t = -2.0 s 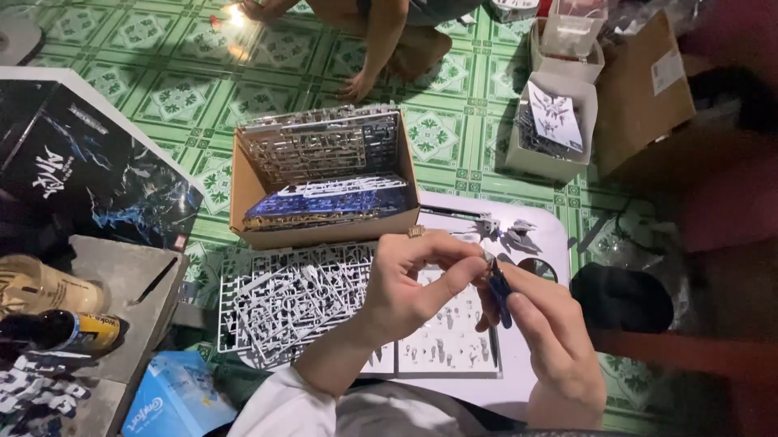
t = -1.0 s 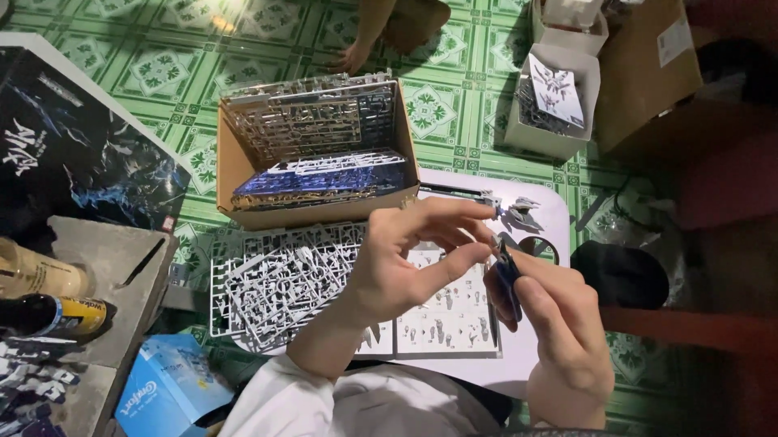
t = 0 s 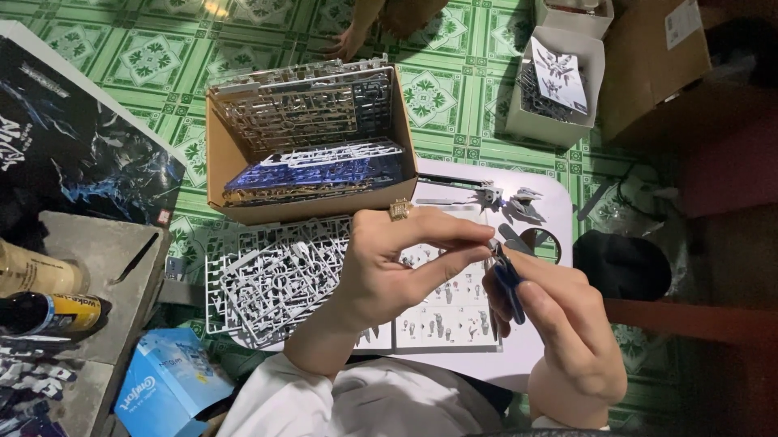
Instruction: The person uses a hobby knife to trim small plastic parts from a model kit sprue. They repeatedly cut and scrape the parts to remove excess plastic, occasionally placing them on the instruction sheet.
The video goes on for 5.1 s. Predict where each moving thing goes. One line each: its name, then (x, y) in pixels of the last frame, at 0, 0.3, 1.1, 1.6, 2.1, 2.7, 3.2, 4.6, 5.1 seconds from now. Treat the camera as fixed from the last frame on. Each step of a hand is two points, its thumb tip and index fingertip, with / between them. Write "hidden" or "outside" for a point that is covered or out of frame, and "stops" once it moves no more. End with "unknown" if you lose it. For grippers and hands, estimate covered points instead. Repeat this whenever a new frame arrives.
blue-handled hobby nippers: (507, 279) (506, 280) (532, 272) (523, 284) (521, 282) (519, 282) (520, 279) (574, 275) (568, 264)
small white plastic model part: (492, 244) (491, 245) (488, 246) (489, 267) (494, 269) (492, 270) (493, 268) (505, 270) (501, 259)
left hand: (486, 258)/(489, 233) (485, 258)/(486, 234) (484, 266)/(483, 236) (481, 287)/(481, 255) (485, 284)/(484, 259) (484, 286)/(482, 261) (484, 283)/(485, 261) (502, 282)/(501, 248) (491, 269)/(494, 255)
right hand: (524, 284)/(479, 278) (521, 283)/(495, 312) (516, 283)/(518, 220) (508, 297)/(517, 241) (505, 294)/(508, 241) (500, 298)/(500, 246) (507, 295)/(504, 238) (519, 278)/(524, 272) (544, 284)/(533, 235)

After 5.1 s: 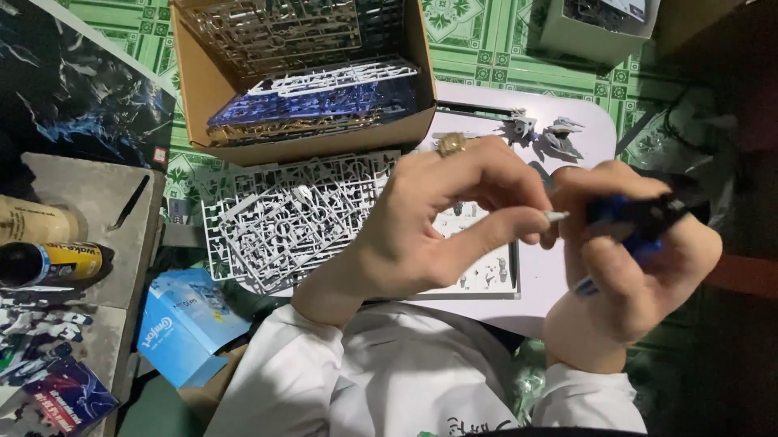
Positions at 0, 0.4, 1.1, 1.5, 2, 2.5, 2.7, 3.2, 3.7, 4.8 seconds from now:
blue-handled hobby nippers: (635, 218) (582, 205) (550, 229) (547, 230) (541, 235) (534, 240) (533, 240) (540, 230) (540, 231) (591, 234)
small white plastic model part: (556, 216) (522, 201) (524, 215) (522, 218) (516, 222) (512, 223) (511, 224) (504, 222) (505, 222) (519, 227)
left hand: (542, 229)/(546, 211) (508, 202)/(521, 191) (507, 218)/(514, 208) (506, 218)/(514, 212) (503, 223)/(512, 217) (503, 225)/(504, 220) (500, 226)/(503, 225) (490, 225)/(497, 219) (490, 220)/(500, 219) (505, 239)/(509, 220)
right hand: (600, 244)/(588, 180) (596, 248)/(568, 165) (560, 252)/(528, 196) (560, 254)/(517, 222) (560, 256)/(514, 231) (562, 261)/(509, 254) (561, 261)/(504, 247) (541, 253)/(516, 193) (536, 254)/(511, 187) (552, 240)/(551, 197)

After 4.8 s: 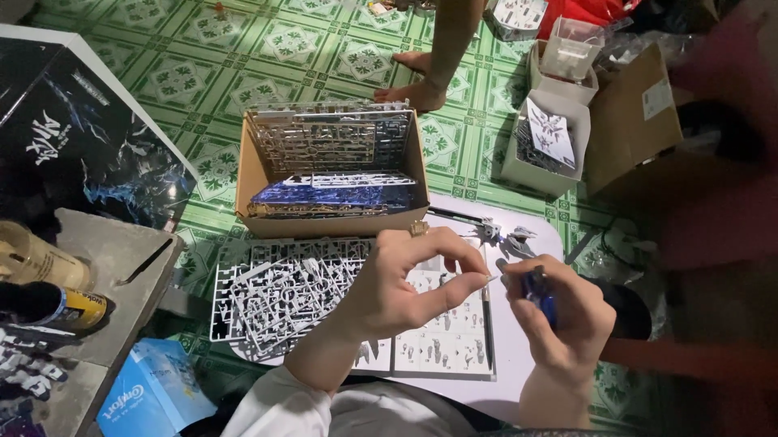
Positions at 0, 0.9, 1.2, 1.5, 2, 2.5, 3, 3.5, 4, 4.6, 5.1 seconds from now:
blue-handled hobby nippers: (541, 295) (559, 309) (540, 313) (531, 311) (530, 309) (522, 318) (517, 322) (505, 318) (498, 311) (497, 315) (490, 312)
small white plastic model part: (492, 278) (513, 290) (508, 293) (506, 296) (504, 295) (495, 306) (492, 308) (479, 305) (478, 300) (476, 304) (470, 299)
left hand: (484, 285)/(485, 275) (498, 304)/(513, 292) (481, 302)/(504, 289) (482, 304)/(501, 291) (480, 304)/(499, 289) (484, 303)/(500, 291) (483, 313)/(495, 302) (471, 309)/(482, 293) (469, 307)/(480, 291) (470, 307)/(478, 294) (465, 303)/(468, 289)
right hand: (515, 298)/(512, 269) (529, 300)/(541, 272) (513, 298)/(538, 269) (510, 301)/(531, 269) (510, 300)/(529, 265) (498, 310)/(511, 272) (494, 333)/(487, 290) (496, 334)/(475, 295) (494, 326)/(477, 294) (499, 329)/(469, 298) (496, 325)/(467, 300)

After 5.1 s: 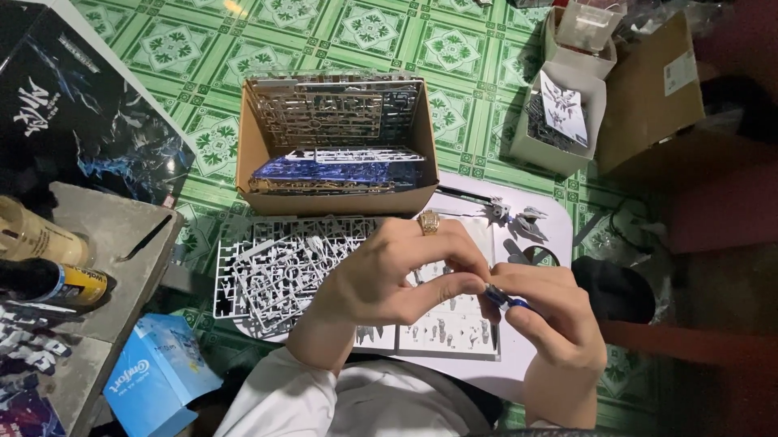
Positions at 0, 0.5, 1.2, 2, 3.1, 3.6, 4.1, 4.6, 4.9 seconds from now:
blue-handled hobby nippers: (506, 300) (505, 294) (503, 295) (544, 280) (528, 306) (531, 307) (534, 313) stops
small white plastic model part: (487, 286) (486, 281) (484, 284) (482, 280) (511, 286) (514, 294) (521, 302) (523, 310) (522, 312)
left hand: (483, 291)/(485, 276) (481, 286)/(484, 271) (477, 287)/(480, 276) (474, 298)/(478, 277) (503, 292)/(504, 274) (508, 308)/(508, 284) (509, 322)/(512, 297) (515, 332)/(515, 300) (506, 335)/(511, 308)
right hand: (512, 314)/(482, 286) (517, 310)/(481, 281) (505, 303)/(479, 283) (555, 296)/(521, 263) (509, 295)/(555, 256) (513, 303)/(557, 260) (515, 307)/(559, 267) (511, 314)/(561, 270) (513, 315)/(558, 269)

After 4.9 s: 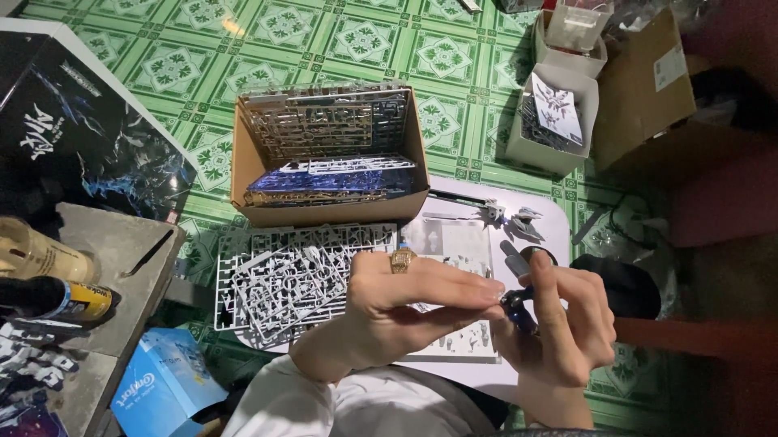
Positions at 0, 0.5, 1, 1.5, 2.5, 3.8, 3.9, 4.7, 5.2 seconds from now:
blue-handled hobby nippers: (519, 307) (519, 310) (519, 310) (519, 312) (561, 322) (536, 318) (532, 316) (530, 305) (529, 307)
left hand: (489, 327)/(491, 299) (489, 334)/(492, 309) (487, 325)/(493, 304) (489, 330)/(491, 306) (515, 313)/(516, 288) (502, 313)/(502, 292) (503, 306)/(504, 289) (492, 308)/(502, 290) (489, 306)/(495, 296)
right hand: (499, 308)/(540, 260) (503, 314)/(541, 261) (501, 307)/(541, 263) (499, 310)/(537, 267) (521, 312)/(529, 297) (512, 301)/(514, 261) (500, 301)/(503, 262) (505, 292)/(538, 253) (509, 285)/(537, 254)

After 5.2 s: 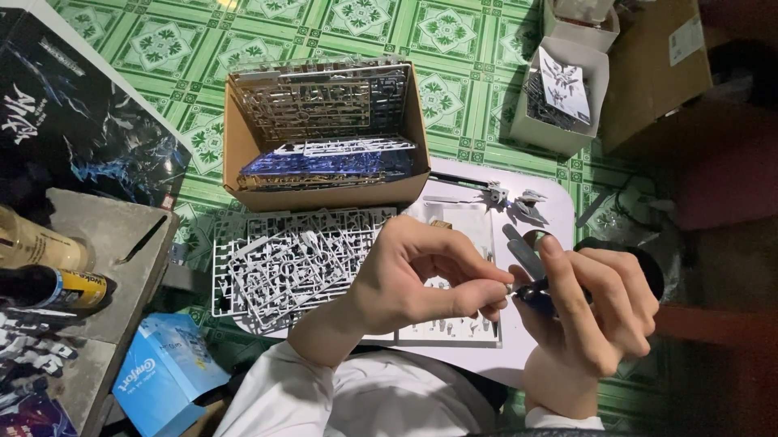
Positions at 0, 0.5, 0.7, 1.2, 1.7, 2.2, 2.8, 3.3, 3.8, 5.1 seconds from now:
blue-handled hobby nippers: (539, 296) (537, 295) (542, 293) (606, 274) (612, 278) (516, 280) (532, 294) (531, 294) (527, 297) (528, 301)
small white plastic model part: (509, 288) (509, 288) (511, 290) (475, 266) (452, 250) (474, 283) (497, 288) (494, 288) (492, 291) (495, 295)
left hand: (497, 297)/(504, 286) (499, 295)/(504, 284) (500, 299)/(506, 285) (497, 264)/(501, 250) (449, 265)/(451, 251) (467, 289)/(472, 278) (484, 288)/(494, 284) (482, 293)/(490, 286) stops
right hand: (518, 273)/(549, 241) (513, 278)/(542, 243) (523, 269)/(550, 243) (577, 244)/(609, 211) (572, 251)/(602, 212) (495, 294)/(509, 240) (511, 301)/(541, 253) (508, 300)/(541, 256) (506, 297)/(532, 253) (504, 310)/(532, 255)

